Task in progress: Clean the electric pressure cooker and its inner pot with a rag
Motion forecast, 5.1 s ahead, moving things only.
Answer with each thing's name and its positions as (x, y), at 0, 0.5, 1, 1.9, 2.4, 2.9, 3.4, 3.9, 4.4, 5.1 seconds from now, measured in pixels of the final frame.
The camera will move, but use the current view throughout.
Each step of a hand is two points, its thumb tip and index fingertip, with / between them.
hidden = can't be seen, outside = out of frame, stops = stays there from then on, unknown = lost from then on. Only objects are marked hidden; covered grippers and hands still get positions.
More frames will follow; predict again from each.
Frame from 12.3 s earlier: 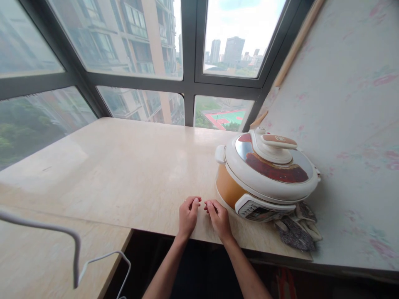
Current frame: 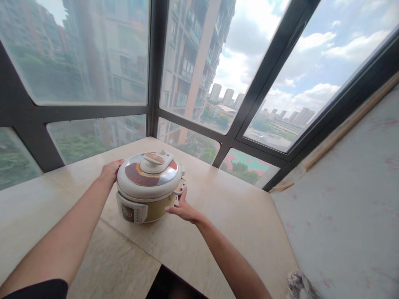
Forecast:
right hand: (163, 212)/(185, 185) (179, 238)/(179, 224) (198, 242)/(196, 238) unknown

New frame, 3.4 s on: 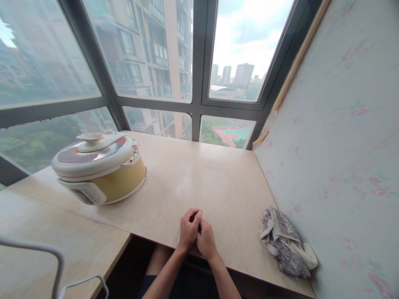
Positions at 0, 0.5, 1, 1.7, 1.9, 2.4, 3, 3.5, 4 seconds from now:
left hand: (200, 212)/(202, 214) (199, 213)/(201, 216) (199, 216)/(201, 218) (199, 215)/(202, 218) (199, 216)/(202, 218) (199, 217)/(202, 219) (183, 216)/(187, 217) (190, 221)/(192, 224) (191, 219)/(193, 221)
right hand: (193, 222)/(189, 221) (193, 223)/(190, 224) (193, 225)/(190, 223) (194, 225)/(191, 225) (194, 225)/(192, 227) (194, 227)/(193, 225) (197, 204)/(201, 199) (138, 159)/(138, 165) (130, 158)/(129, 164)

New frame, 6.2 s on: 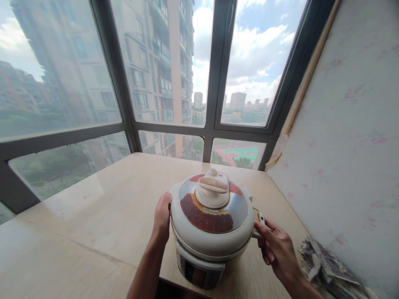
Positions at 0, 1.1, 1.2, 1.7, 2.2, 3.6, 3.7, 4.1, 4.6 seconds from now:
white and gold electric pressure cooker: (211, 233) (243, 238) stops
white and red pressure cooker lid: (212, 206) (244, 213) (244, 212) (244, 212) (244, 212) (244, 212) (244, 212) (238, 211) (238, 211)
left hand: (172, 193)/(175, 193) (198, 198)/(195, 192) (198, 195)/(195, 189) (203, 188)/(200, 185) (203, 188)/(199, 185) (204, 190)/(200, 186) (203, 190)/(200, 187) (198, 191)/(198, 188) (196, 192)/(198, 187)
right hand: (256, 221)/(255, 219) (294, 220)/(286, 213) (292, 211)/(284, 204) (285, 212)/(276, 202) (289, 214)/(279, 202) (293, 195)/(282, 185) (274, 196)/(262, 184) (230, 193)/(225, 185) (229, 191)/(226, 180)

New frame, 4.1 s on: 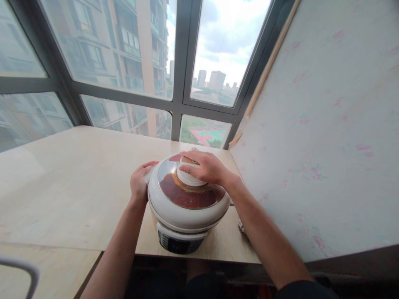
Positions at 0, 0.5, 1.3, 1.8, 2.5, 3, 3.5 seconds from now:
white and red pressure cooker lid: (190, 184) (189, 183) (188, 183) (188, 183) (198, 170) (225, 141) (227, 139)
right hand: (180, 167)/(178, 160) (181, 165)/(180, 155) (181, 161)/(186, 159) (178, 165)/(188, 157) (189, 147)/(195, 148) (222, 125)/(227, 133) (233, 126)/(233, 135)

